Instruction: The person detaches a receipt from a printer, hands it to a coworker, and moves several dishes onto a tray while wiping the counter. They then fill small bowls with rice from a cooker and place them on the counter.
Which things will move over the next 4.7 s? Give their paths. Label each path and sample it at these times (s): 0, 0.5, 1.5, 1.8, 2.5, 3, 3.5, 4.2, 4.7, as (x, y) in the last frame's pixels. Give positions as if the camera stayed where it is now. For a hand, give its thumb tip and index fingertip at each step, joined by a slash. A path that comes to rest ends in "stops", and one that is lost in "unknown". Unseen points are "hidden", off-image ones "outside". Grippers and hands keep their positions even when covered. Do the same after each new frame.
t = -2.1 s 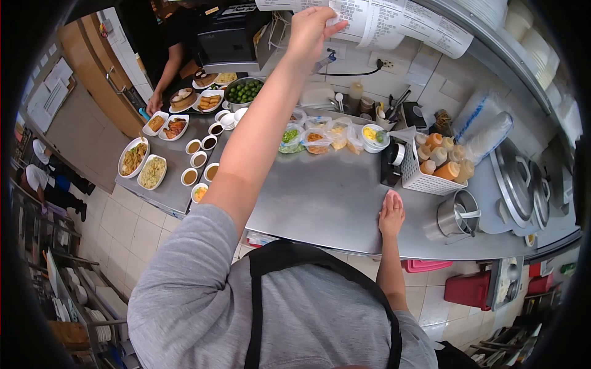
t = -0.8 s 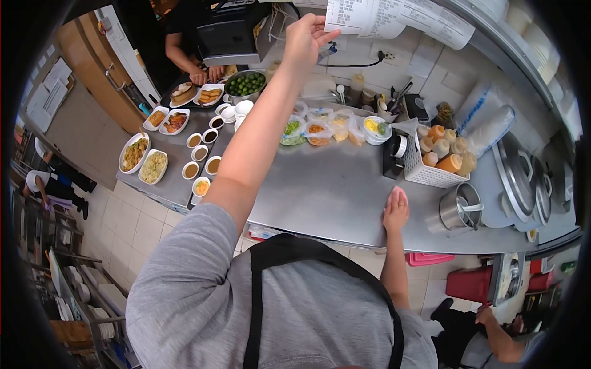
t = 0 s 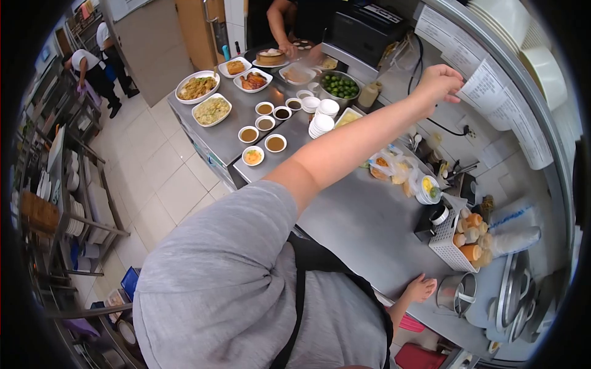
pink cloth: (428, 281) (429, 281) (435, 287) (436, 287) (434, 287) (379, 259) (398, 214) (286, 178) (340, 145)
small white bowl of orange-yellow sauce: (253, 156) (253, 156) (253, 156) (253, 156) (253, 156) (253, 156) (253, 156) (256, 154) (271, 143)
left hand: (457, 83)/(458, 78) (306, 88)/(310, 83) (471, 87)/(473, 86) (475, 85)/(476, 85) (469, 89)/(471, 94) (399, 130)/(404, 125) (249, 117)/(254, 118) (249, 162)/(254, 139) (266, 149)/(271, 129)
right hand: (424, 272)/(436, 277) (424, 274)/(436, 278) (429, 284)/(438, 282) (430, 285)/(439, 283) (430, 284)/(438, 282) (383, 270)/(387, 262) (391, 217)/(400, 209) (290, 184)/(286, 173) (335, 150)/(342, 140)

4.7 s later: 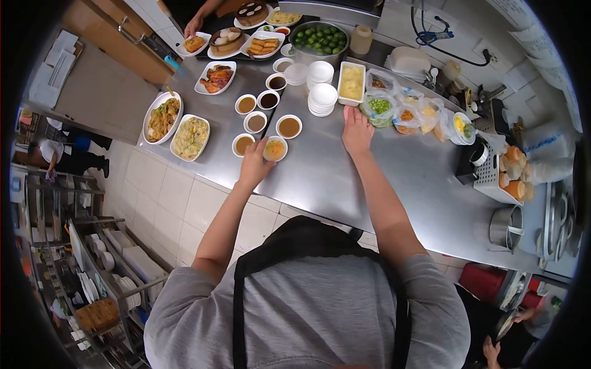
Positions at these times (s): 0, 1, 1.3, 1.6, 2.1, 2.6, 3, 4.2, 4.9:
pink cloth: (353, 114) (442, 167) (343, 176) (433, 215) (494, 256) (479, 259) (477, 227) (396, 228) (427, 196)
light wooden clothespin: hidden hidden (284, 86) (303, 72) (427, 181) (457, 202) (426, 177) (329, 176) (365, 238)
brown wooden clothespin: hidden hidden hidden hidden (420, 191) (449, 216) (418, 195) (319, 192) (349, 243)
left hand: (271, 159)/(266, 135) (303, 91)/(295, 95) (286, 92)/(280, 95) (306, 80)/(302, 82) (425, 187)/(421, 183) (456, 208)/(452, 207) (423, 186)/(420, 185) (324, 181)/(330, 185) (358, 240)/(362, 240)
right hand: (349, 121)/(353, 107) (435, 166)/(452, 164) (352, 193)/(351, 179) (439, 231)/(445, 216) (493, 255)/(499, 257) (477, 259)/(488, 261) (476, 236)/(486, 230) (396, 248)/(397, 238) (389, 239)/(387, 229)

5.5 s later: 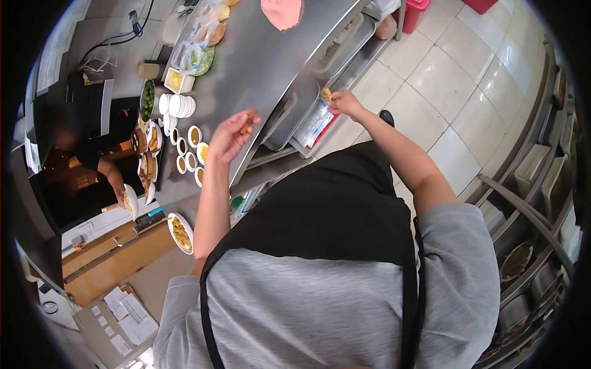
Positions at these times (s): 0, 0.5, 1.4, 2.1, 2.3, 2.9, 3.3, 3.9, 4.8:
light wooden clothespin: (328, 95) (298, 111) (287, 120) (298, 98) hidden hidden hidden hidden hidden
brown wooden clothespin: (248, 122) (235, 116) (240, 125) (255, 125) (268, 129) (348, 68) (371, 28) (372, 24) hidden
left hand: (246, 113)/(256, 110) (229, 110)/(238, 104) (235, 122)/(242, 113) (248, 130)/(255, 120) (260, 133)/(265, 128) (304, 144)/(288, 111) (303, 124)/(280, 110) (303, 124)/(280, 115) (298, 122)/(276, 114)
right hand: (324, 95)/(325, 94) (304, 115)/(305, 106) (293, 125)/(287, 108) (298, 102)/(298, 101) (281, 128)/(279, 131) (344, 70)/(345, 75) (373, 30)/(378, 32) (377, 23)/(375, 17) outside

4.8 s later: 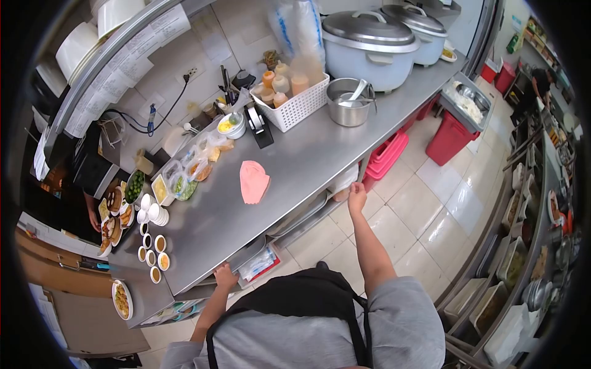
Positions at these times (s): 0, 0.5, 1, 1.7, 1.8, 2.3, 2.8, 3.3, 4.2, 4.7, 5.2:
pink cloth: (254, 182) (248, 179) (213, 228) (304, 150) stops
left hand: (239, 271)/(225, 259) (238, 281)/(228, 270) (196, 244)/(196, 237) (189, 233)/(188, 227) (188, 230)/(187, 224) (193, 214)/(191, 210) (211, 186)/(210, 183) (251, 94)/(253, 103) outside outside outside
right hand: (349, 183)/(349, 183) (238, 175)/(239, 172) (217, 232)/(211, 230) (224, 89)/(224, 85) (215, 77)/(214, 72) (281, 15)/(282, 12) outside outside unknown

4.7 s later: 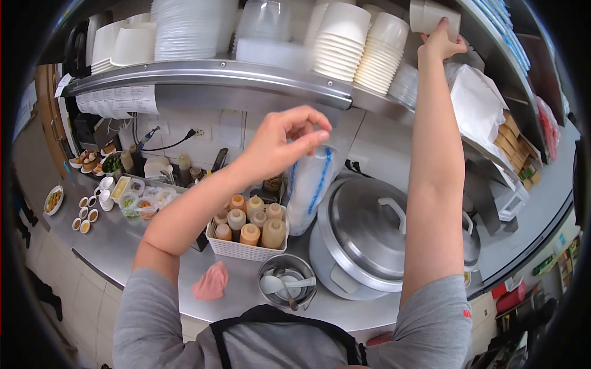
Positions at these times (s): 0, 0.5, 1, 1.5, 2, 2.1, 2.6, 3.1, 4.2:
white paper bowl: (421, 16) (331, 179) (243, 293) (244, 294) (227, 281) (221, 270) (320, 259) (325, 259) (394, 301)
white paper bowl: (443, 21) (393, 164) (327, 322) (325, 304) (330, 304) stops
white plastic rice paddle: (284, 284) (284, 284) (284, 284) (284, 284) (295, 289) (298, 292) (431, 273) (467, 211) (455, 183)
steel rice cooker lid: (470, 240) (470, 240) (470, 240) (470, 240) (470, 240) (470, 240) (470, 240) (475, 239) (457, 224)
left hand: (323, 136)/(326, 129) (337, 204)/(316, 103) (241, 304)/(251, 272) (242, 289)/(235, 269) (221, 273)/(223, 270) (214, 264)/(218, 261) (310, 275)/(312, 255) (323, 277)/(319, 258) (403, 323)/(386, 311)
right hand: (437, 15)/(453, 32) (421, 193)/(411, 166) (346, 315)/(333, 316) (329, 300)/(331, 302) (304, 298)/(303, 290) (310, 295)/(309, 287) (445, 277)/(444, 269) (474, 223)/(474, 219) (460, 193)/(455, 192)

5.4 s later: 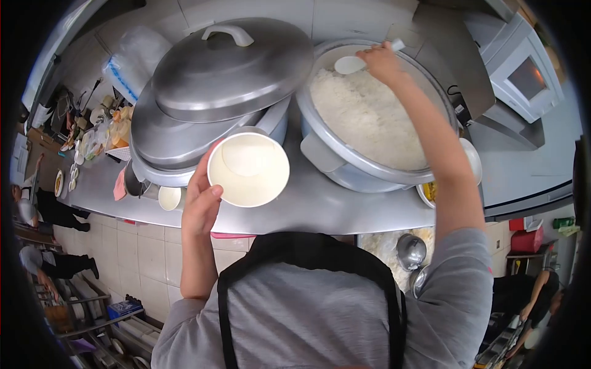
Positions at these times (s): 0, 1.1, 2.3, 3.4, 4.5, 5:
white paper bowl: (248, 170) (308, 75) (326, 62) (359, 67) (363, 75) (373, 82)
white plastic rice paddle: (360, 61) (370, 100) (377, 134) (383, 109) (414, 120) (429, 56)
left hand: (221, 184)/(221, 145) (286, 89)/(285, 75) (307, 70)/(298, 61) (346, 59)/(346, 65) (354, 71)/(335, 70) (369, 66)/(361, 78)
right hand: (372, 59)/(363, 54) (379, 102)/(376, 103) (391, 134)/(391, 138) (388, 112)/(390, 112) (427, 116)/(427, 121) (419, 63)/(411, 55)

